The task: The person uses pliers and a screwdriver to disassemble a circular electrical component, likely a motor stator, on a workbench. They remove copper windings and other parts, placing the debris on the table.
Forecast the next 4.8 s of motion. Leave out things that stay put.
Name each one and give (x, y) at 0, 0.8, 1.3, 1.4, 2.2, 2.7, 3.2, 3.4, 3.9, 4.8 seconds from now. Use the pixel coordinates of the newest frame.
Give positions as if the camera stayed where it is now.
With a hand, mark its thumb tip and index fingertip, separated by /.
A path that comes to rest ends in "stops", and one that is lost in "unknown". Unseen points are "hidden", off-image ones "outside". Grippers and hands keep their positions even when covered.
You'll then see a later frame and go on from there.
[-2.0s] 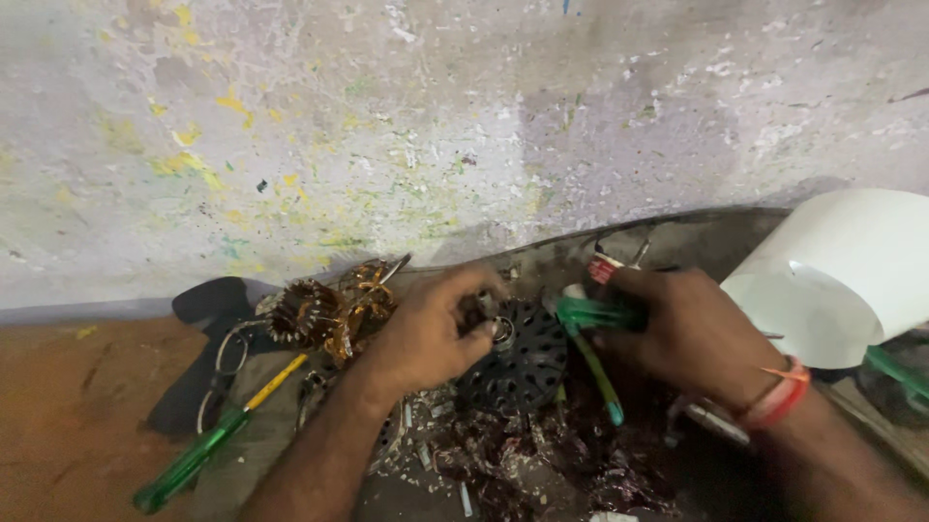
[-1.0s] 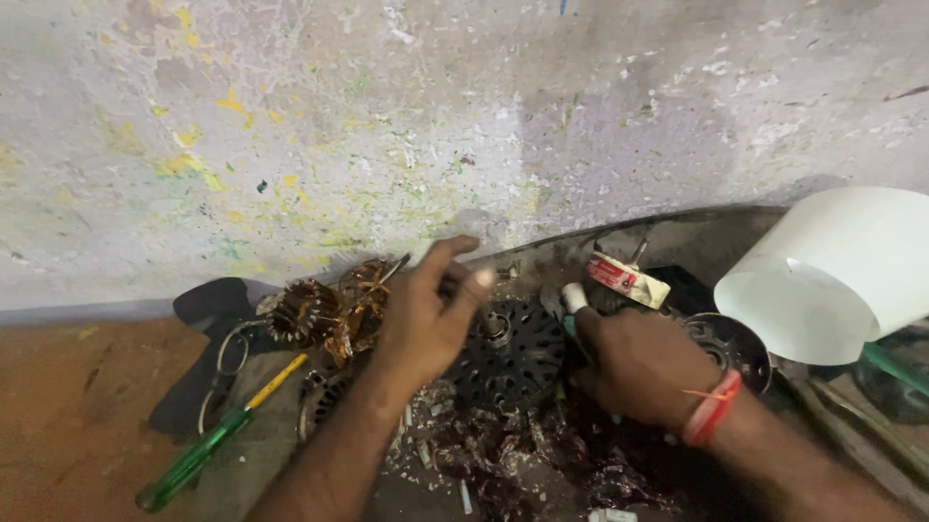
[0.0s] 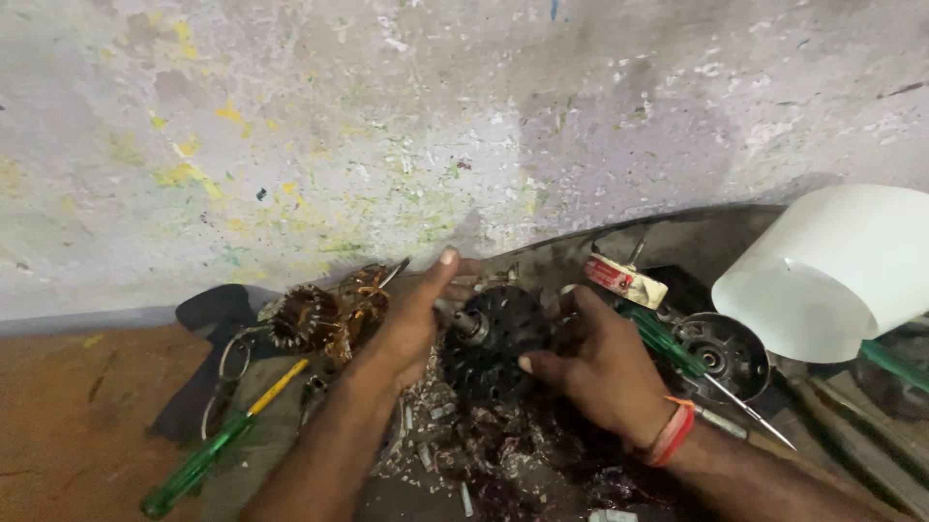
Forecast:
black round motor stator with metal shaft: (493, 345) (493, 324) (442, 293) (442, 285) (462, 302) (469, 296) (474, 308) (466, 309) (471, 300) (472, 301)
cutting pliers with olive-green handles: hidden hidden (566, 345) (567, 344) (632, 236) (603, 353) (577, 403) (568, 409) stops
left hand: (445, 259)/(479, 278) (496, 327)/(488, 309) (424, 261)/(413, 265) (442, 275)/(427, 274) (474, 308)/(448, 278) (472, 299)/(470, 284) (475, 324)/(469, 289) (469, 323)/(471, 287) (473, 312)/(471, 278) (470, 317)/(473, 279)
right hand: (524, 359)/(546, 311) (547, 331)/(558, 298) (579, 378)/(577, 317) (588, 361)/(572, 297) (672, 283)/(616, 246) (612, 378)/(606, 332) (601, 437)/(587, 386) (606, 442)/(583, 394) (612, 452)/(584, 391) (610, 438)/(589, 383)

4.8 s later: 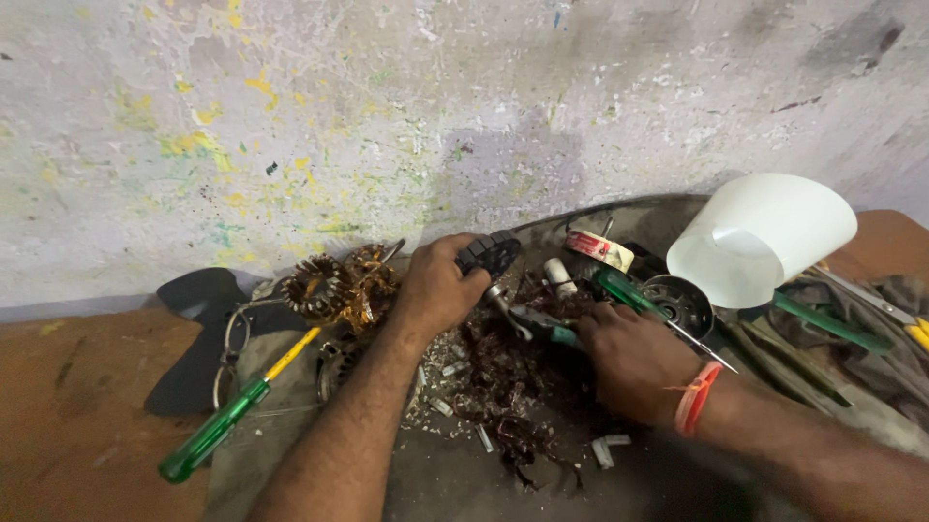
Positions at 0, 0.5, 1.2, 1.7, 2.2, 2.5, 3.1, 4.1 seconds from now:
right hand: (607, 370)/(584, 329) (610, 375)/(598, 375) (603, 368)/(583, 328) (598, 369)/(579, 328) (620, 358)/(577, 322) (634, 384)/(602, 382) (610, 362)/(590, 332) (585, 384)/(581, 342)

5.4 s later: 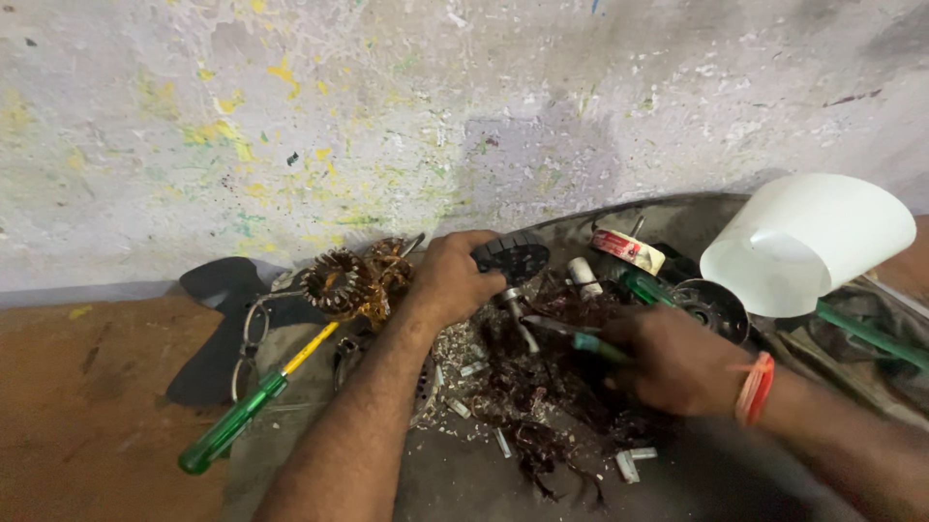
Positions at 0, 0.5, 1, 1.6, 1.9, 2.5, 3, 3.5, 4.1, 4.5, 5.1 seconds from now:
cutting pliers with olive-green handles: (597, 345) (594, 343) (598, 352) (596, 337) (592, 341) (596, 341) (590, 335) (591, 344) (596, 347) (593, 348) (641, 340)
right hand: (605, 382)/(597, 356) (622, 366)/(595, 329) (609, 394)/(630, 384) (633, 368)/(599, 331) (625, 372)/(596, 331) (600, 385)/(622, 377) (610, 347)/(600, 327) (619, 361)/(594, 331) (595, 373)/(611, 387) (606, 369)/(594, 341) (654, 380)/(651, 345)

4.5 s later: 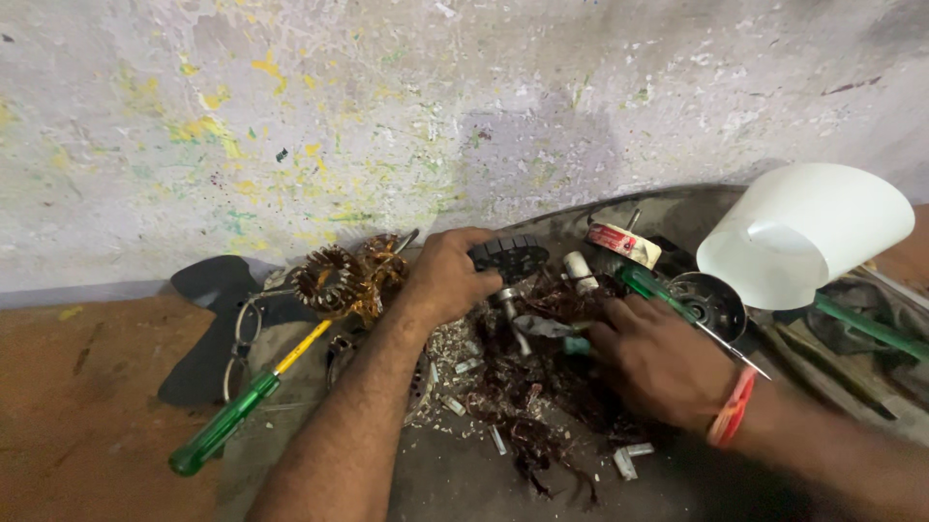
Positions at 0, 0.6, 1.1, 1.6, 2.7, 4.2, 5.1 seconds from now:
black round motor stator with metal shaft: (505, 260) (500, 259) (499, 253) (486, 279) (494, 265) (490, 268) (499, 271)
cutting pliers with olive-green handles: (588, 341) (636, 331) (633, 341) (629, 352) stops
left hand: (494, 285)/(494, 244) (488, 276)/(490, 243) (498, 267)/(488, 226) (509, 262)/(455, 208) (518, 329)/(494, 203) (510, 333)/(499, 212) (517, 335)/(509, 211)
right hand: (601, 362)/(589, 333) (649, 372)/(647, 336) (532, 323)/(543, 309) (559, 285)/(547, 266) (547, 277)/(552, 266) (552, 286)/(555, 265) (550, 288)/(557, 280)

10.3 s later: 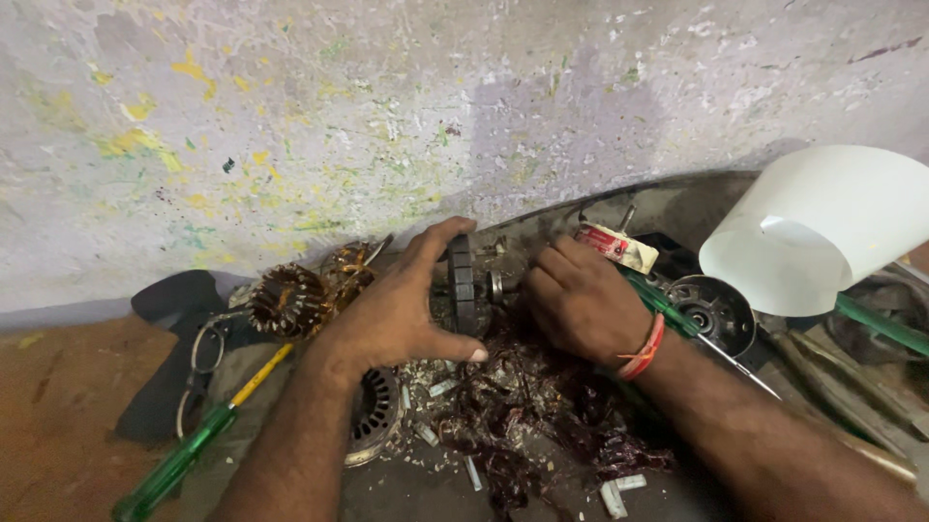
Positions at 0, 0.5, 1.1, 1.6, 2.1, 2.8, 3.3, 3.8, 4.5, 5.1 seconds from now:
left hand: (481, 360)/(470, 219) (487, 360)/(469, 219) (491, 360)/(467, 217) (486, 355)/(454, 215) (483, 352)/(431, 214) (478, 351)/(435, 221) (481, 361)/(447, 217) stops
right hand: (532, 301)/(536, 288) (524, 297)/(540, 278) (513, 300)/(535, 286) (519, 308)/(514, 270) (515, 325)/(512, 261) (519, 327)/(509, 270) (526, 291)/(514, 272) (525, 288)/(522, 279) (522, 287)/(521, 270) (647, 315)/(654, 282)

